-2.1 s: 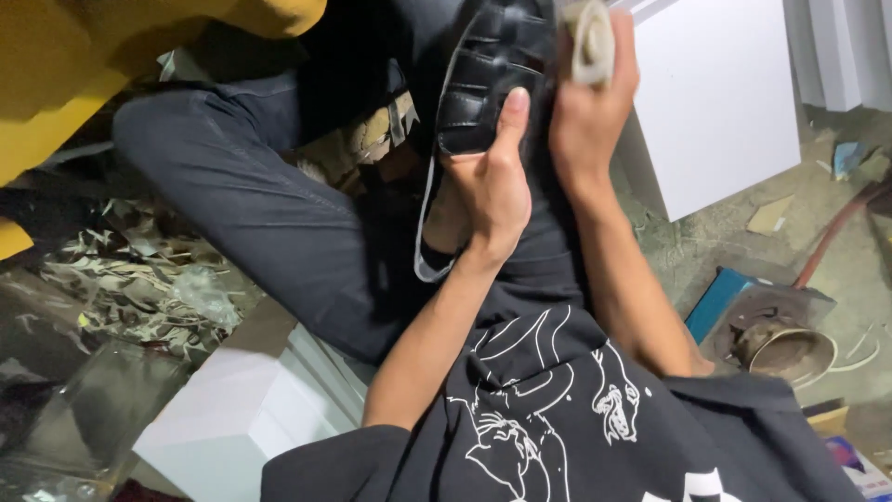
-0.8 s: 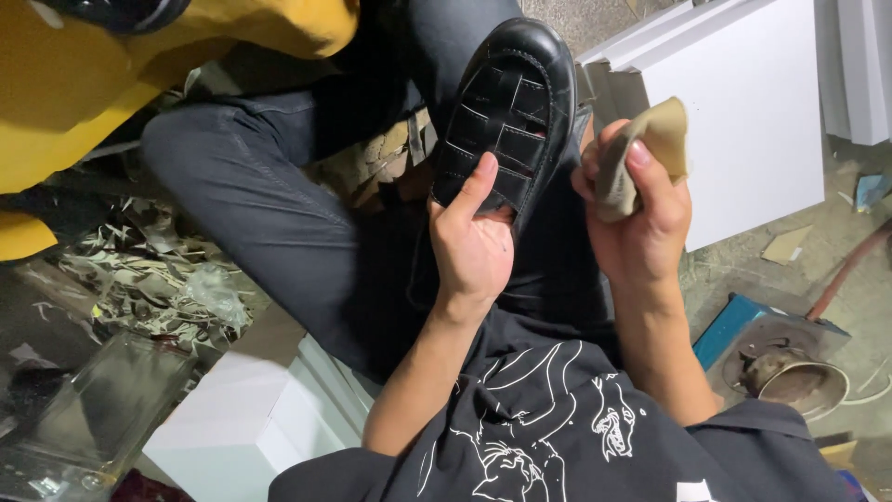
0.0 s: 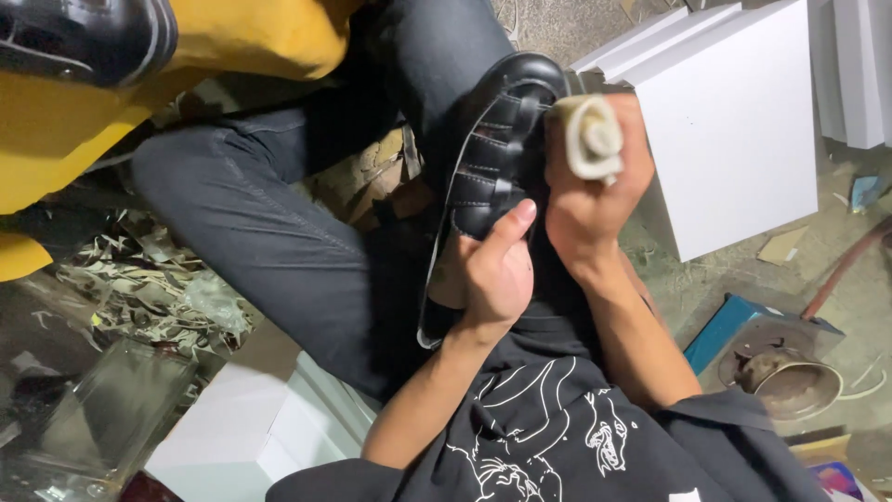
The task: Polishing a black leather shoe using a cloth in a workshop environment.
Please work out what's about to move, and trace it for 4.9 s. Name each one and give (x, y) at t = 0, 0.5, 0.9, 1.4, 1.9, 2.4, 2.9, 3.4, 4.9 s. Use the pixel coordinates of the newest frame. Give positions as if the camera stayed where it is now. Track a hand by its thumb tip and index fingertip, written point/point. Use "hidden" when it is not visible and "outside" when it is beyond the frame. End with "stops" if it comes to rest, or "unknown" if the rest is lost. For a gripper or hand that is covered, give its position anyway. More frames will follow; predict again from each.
black woven leather shoe: (491, 174) (494, 181) (489, 187) (484, 178) (491, 166) (483, 161) (485, 160) (490, 163) (490, 151)
rolled cream polishing cloth: (591, 135) (658, 135) (643, 144) (622, 85) (583, 136) (595, 122) (583, 133) (605, 123) (613, 115)
left hand: (529, 200)/(504, 158) (530, 196)/(495, 154) (524, 196)/(495, 157) (517, 196)/(517, 184) (544, 190)/(531, 141) (523, 146)/(506, 117) (519, 143)/(504, 113) (521, 145)/(504, 111) (525, 138)/(512, 111)
right hand: (565, 114)/(572, 120) (622, 133)/(627, 132) (619, 143)/(613, 136) (584, 83)/(586, 83) (561, 126)/(573, 125) (557, 116)/(585, 133) (550, 117)/(569, 129) (562, 112)/(598, 128) (563, 111)/(600, 120)

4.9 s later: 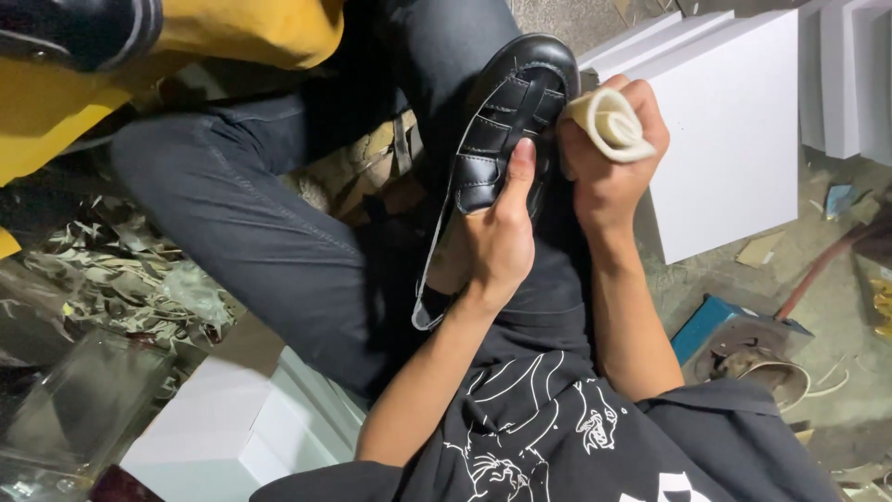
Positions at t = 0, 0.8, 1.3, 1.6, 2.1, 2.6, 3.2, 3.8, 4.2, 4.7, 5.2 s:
black woven leather shoe: (488, 156) (477, 179) (492, 176) (485, 172) (479, 171) (482, 165) (484, 175) (476, 199) (456, 232) (463, 250) (473, 246)
rolled cream polishing cloth: (612, 125) (579, 128) (593, 117) (604, 105) (600, 100) (583, 107) (642, 119) (587, 112) (557, 181) (662, 149) (669, 115)
left hand: (524, 145)/(511, 116) (519, 164)/(514, 157) (535, 163)/(535, 167) (526, 161)/(531, 152) (522, 151)/(520, 138) (526, 149)/(522, 140) (520, 178)/(494, 138) (512, 191)/(507, 176) (504, 223)/(505, 217) (526, 250)/(515, 238) (528, 238)/(531, 230)
right hand: (563, 120)/(599, 130) (557, 118)/(578, 142) (561, 118)/(587, 138) (569, 104)/(589, 133) (566, 100)/(586, 118) (560, 97)/(580, 115) (590, 125)/(603, 126) (580, 99)/(587, 99) (530, 158)/(540, 157) (607, 158)/(639, 142) (627, 130)/(628, 94)

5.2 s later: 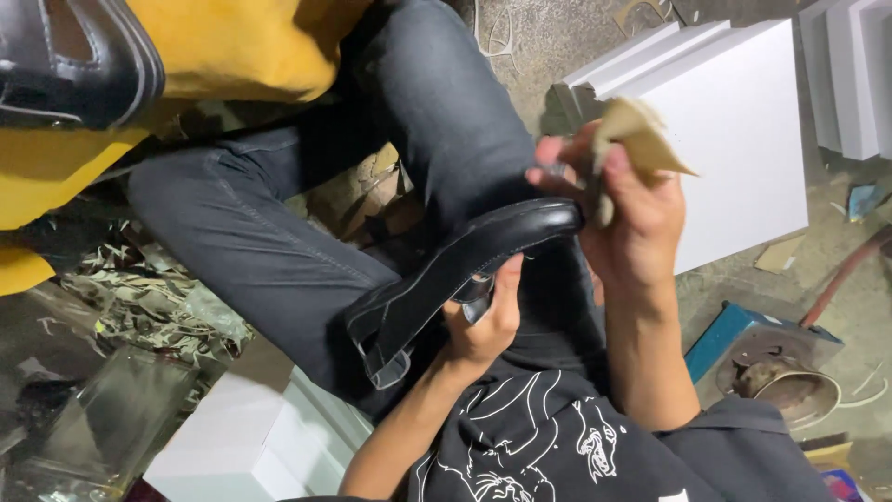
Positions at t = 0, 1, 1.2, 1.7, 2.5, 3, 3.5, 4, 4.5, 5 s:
black woven leather shoe: (460, 268) (446, 278) (446, 280) (466, 295) (453, 312) (461, 330) (443, 357) (409, 336) (411, 369) (409, 358)
rolled cream polishing cloth: (636, 142) (576, 223) (579, 188) (677, 218) (660, 231) (631, 304) (574, 321) (530, 273) (493, 264) (527, 289)
left hand: (513, 259)/(516, 251) (511, 265)/(512, 260) (505, 251)/(507, 248) (499, 291)/(506, 291) (502, 344)/(510, 295) (488, 381)/(506, 342) (451, 413)/(472, 397) (481, 300)/(489, 286) (508, 313)/(501, 302) (500, 309)/(493, 297)
right hand: (595, 158)/(597, 121) (535, 210)/(559, 209) (551, 173)/(559, 182) (668, 218)/(624, 218) (629, 240)/(603, 223) (616, 319)/(601, 298) (550, 327)/(556, 310) (513, 270)/(539, 271) (506, 265)/(521, 273) (514, 286)/(527, 287)

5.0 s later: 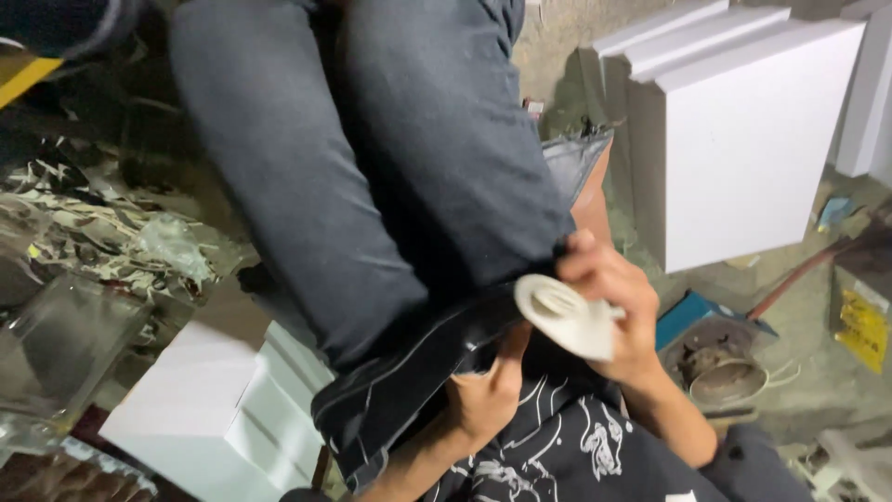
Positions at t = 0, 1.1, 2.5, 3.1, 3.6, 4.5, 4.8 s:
black woven leather shoe: (422, 365) (411, 364) (424, 371) (421, 394) (421, 401) (413, 403) (416, 396)
rolled cream polishing cloth: (563, 314) (544, 334) (644, 302) (545, 326) (544, 355) (558, 324) (547, 330)
left hand: (525, 325)/(518, 310) (506, 327)/(504, 305) (502, 348)/(507, 336) (504, 343)/(502, 326) (507, 354)/(495, 328) stops
right hand: (553, 311)/(560, 308) (539, 320)/(546, 318) (618, 327)/(631, 291) (522, 324)/(543, 343) (509, 353)/(545, 349) (533, 318)/(577, 328) (516, 329)/(561, 342)

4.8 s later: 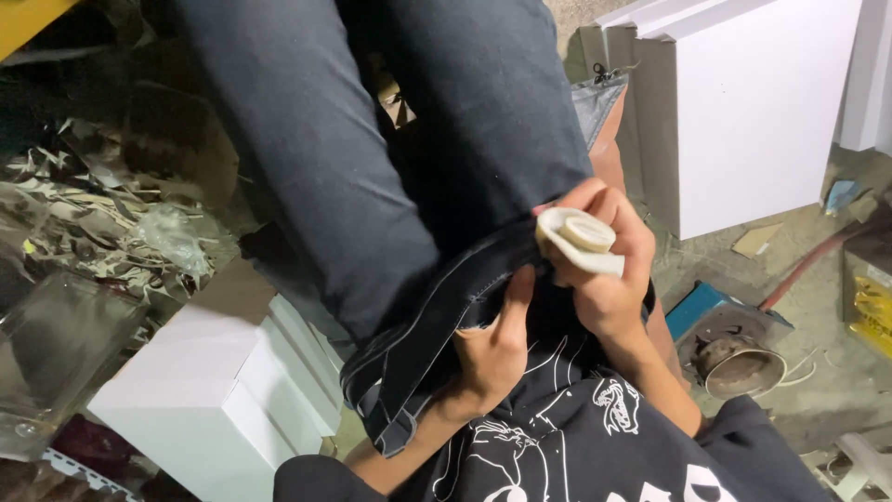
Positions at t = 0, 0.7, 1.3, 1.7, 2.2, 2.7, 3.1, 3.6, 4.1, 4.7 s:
black woven leather shoe: (439, 318) (453, 325) (464, 341) (476, 336) (482, 335) (462, 342) (462, 330) (446, 309) (438, 329) (424, 313)
rolled cream polishing cloth: (578, 241) (611, 228) (593, 254) (659, 253) (665, 261) (603, 262) (618, 303) (664, 179) (599, 212) (506, 245)
left hand: (532, 267)/(519, 239) (567, 302)/(542, 258) (563, 358)/(561, 296) (569, 354)/(575, 334) (597, 339)/(574, 267) (552, 333)/(532, 289) (527, 306)/(517, 280) (492, 303)/(493, 272) (478, 352)/(470, 309) (481, 328)/(476, 284)
right hand: (545, 241)/(594, 254) (581, 244)/(612, 246) (568, 257)/(591, 272) (616, 275)/(635, 271) (628, 267)/(634, 272) (573, 261)/(611, 275) (597, 294)/(619, 296) (631, 180)/(640, 173) (561, 229)/(569, 200) (491, 253)/(523, 253)

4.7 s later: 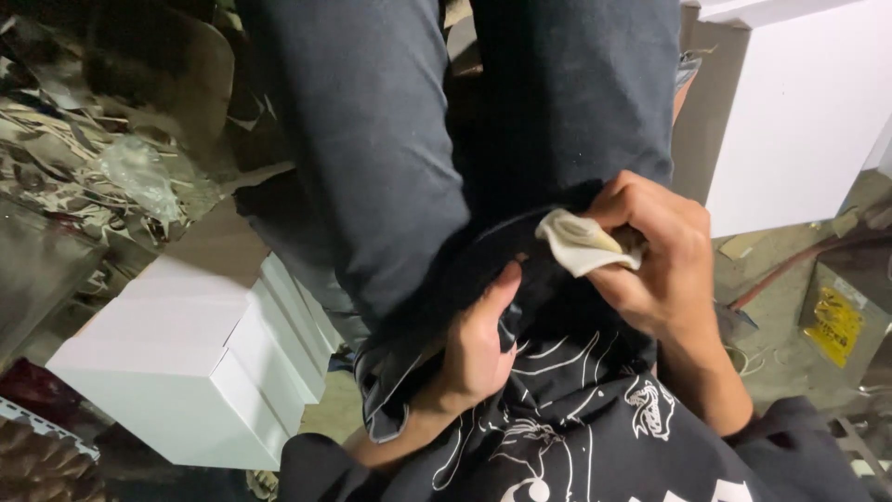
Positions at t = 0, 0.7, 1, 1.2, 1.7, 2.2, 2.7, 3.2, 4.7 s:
black woven leather shoe: (453, 300) (445, 301) (446, 301) (452, 296) (453, 294) (465, 307) (470, 302) (471, 298) (483, 301)
rolled cream polishing cloth: (585, 243) (585, 251) (598, 250) (616, 229) (595, 250) (622, 202) (624, 259) (625, 256) (724, 229)
left hand: (511, 321)/(516, 274) (517, 291)/(525, 267) (518, 294)/(525, 271) (519, 297)/(523, 271) (515, 302)/(527, 274) (533, 307)/(540, 289) (539, 304)/(549, 285) (542, 298)/(554, 277) (541, 307)/(544, 288)
right hand: (573, 250)/(598, 252) (547, 256)/(581, 243) (558, 256)/(593, 243) (563, 236)/(598, 228) (557, 249)/(588, 243) (591, 196)/(626, 211) (585, 255)/(620, 253) (585, 236)/(626, 255) (673, 229)/(701, 230)

